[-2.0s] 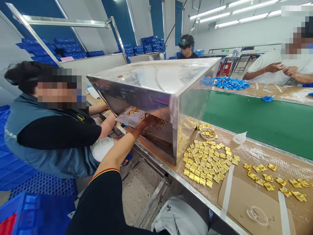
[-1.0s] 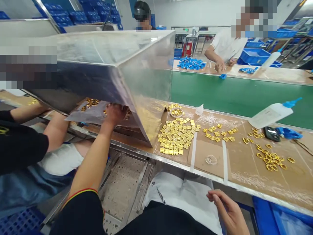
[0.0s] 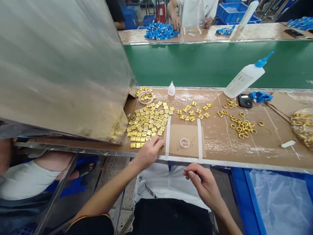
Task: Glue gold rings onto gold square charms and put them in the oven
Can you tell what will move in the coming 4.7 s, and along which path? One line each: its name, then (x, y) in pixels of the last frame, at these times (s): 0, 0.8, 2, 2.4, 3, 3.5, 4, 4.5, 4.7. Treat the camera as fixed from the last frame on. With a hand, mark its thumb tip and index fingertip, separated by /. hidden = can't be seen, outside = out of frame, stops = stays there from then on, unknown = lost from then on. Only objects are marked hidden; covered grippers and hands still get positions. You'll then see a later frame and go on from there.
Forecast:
gold square charm: hidden (180, 161) (176, 152) stops
thin glue applicator stick: hidden hidden (188, 143) (191, 145) (189, 142) (190, 143) (182, 151) stops
left hand: (159, 145)/(165, 147) (184, 166)/(183, 159) (179, 156)/(178, 150) stops
right hand: (188, 169)/(183, 171) (187, 154)/(186, 159) (191, 141)/(188, 143) (196, 139)/(195, 142) (195, 137)/(195, 142) (196, 138)/(196, 145) (186, 147)/(186, 153) (184, 148)/(184, 154) (182, 149)/(183, 153)

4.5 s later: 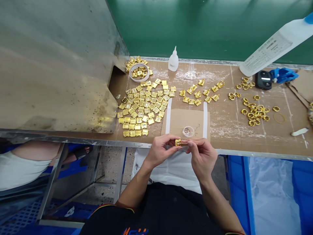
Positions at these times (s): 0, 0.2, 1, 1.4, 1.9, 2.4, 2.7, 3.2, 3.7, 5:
thin glue applicator stick: (185, 143) (184, 143) (183, 143) (183, 143) (183, 143) (183, 143) (182, 143) (188, 131) (188, 131) (183, 144)
right hand: (189, 140)/(188, 145) (187, 141)/(186, 145) (185, 141)/(186, 144) (184, 142)/(185, 145) (185, 142)/(185, 146) (186, 143)/(185, 147) (184, 143)/(184, 147) (192, 129)/(189, 132) (191, 129)/(188, 133) (186, 141)/(185, 144)

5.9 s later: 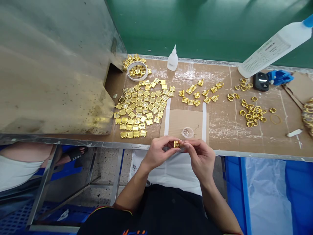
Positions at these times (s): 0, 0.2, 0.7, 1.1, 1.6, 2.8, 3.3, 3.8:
gold square charm: (177, 144) (176, 144) (176, 144) (177, 144) (177, 144) (112, 183) (97, 194) (77, 198)
left hand: (182, 149)/(181, 143) (182, 148)/(181, 143) (182, 148)/(180, 142) (181, 148)/(181, 142) (181, 148)/(181, 142) (114, 188)/(117, 176) (97, 198)/(101, 185) (73, 208)/(86, 184)
right hand: (185, 142)/(184, 145) (185, 143)/(184, 146) (186, 142)/(185, 148) (185, 143)/(184, 148) (184, 143)/(182, 148) (22, 164)/(23, 162) unknown

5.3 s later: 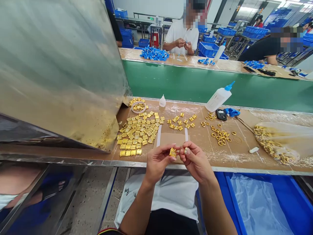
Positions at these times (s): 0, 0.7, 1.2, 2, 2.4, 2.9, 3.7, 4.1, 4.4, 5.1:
gold square charm: (173, 152) (167, 153) (169, 153) (167, 152) (167, 152) (167, 156) (168, 159) (173, 159) (167, 157) (161, 157)
gold ring: (186, 151) (176, 153) (175, 151) (171, 152) (168, 152) (171, 155) (171, 158) (174, 155) (170, 154) (166, 156)
left hand: (178, 157)/(176, 146) (172, 158)/(171, 148) (173, 157)/(172, 147) (173, 156)/(172, 149) (171, 156)/(171, 146) (166, 158)/(173, 152) (165, 157)/(175, 162) (168, 158)/(175, 153) (164, 155)/(167, 154) (159, 153)/(165, 156)
right hand: (185, 149)/(183, 148) (174, 156)/(173, 149) (175, 150)/(172, 147) (170, 152)/(167, 156) (170, 153)/(164, 147) (170, 160)/(168, 155) (170, 161)/(167, 159) (176, 158)/(170, 158) (172, 158)/(165, 157) (169, 153)/(165, 155)

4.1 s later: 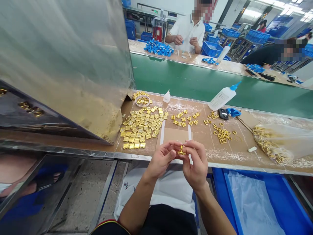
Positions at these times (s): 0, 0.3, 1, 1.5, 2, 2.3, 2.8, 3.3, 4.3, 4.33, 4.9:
gold square charm: (181, 153) (176, 150) (170, 150) (167, 150) (163, 148) (162, 145) (162, 145) (168, 150) (173, 153) stops
gold ring: (181, 149) (179, 148) (174, 149) (171, 149) (166, 150) (165, 147) (166, 147) (171, 151) (177, 152) (176, 151) (175, 153)
left hand: (178, 151)/(181, 147) (174, 148)/(174, 148) (169, 146)/(171, 150) (170, 146)/(170, 152) (168, 146)/(164, 150) (168, 142)/(162, 146) (168, 143)/(163, 145) (171, 143)/(170, 150) (180, 146)/(176, 153) (180, 147)/(176, 153) (178, 149)/(174, 151)
right hand: (183, 152)/(177, 152) (179, 152)/(173, 150) (178, 147)/(173, 148) (173, 146)/(170, 149) (168, 145)/(165, 152) (171, 146)/(166, 150) (168, 145)/(167, 149) (175, 146)/(170, 151) (172, 158)/(171, 148) (172, 158)/(171, 148) (177, 149)/(174, 156)

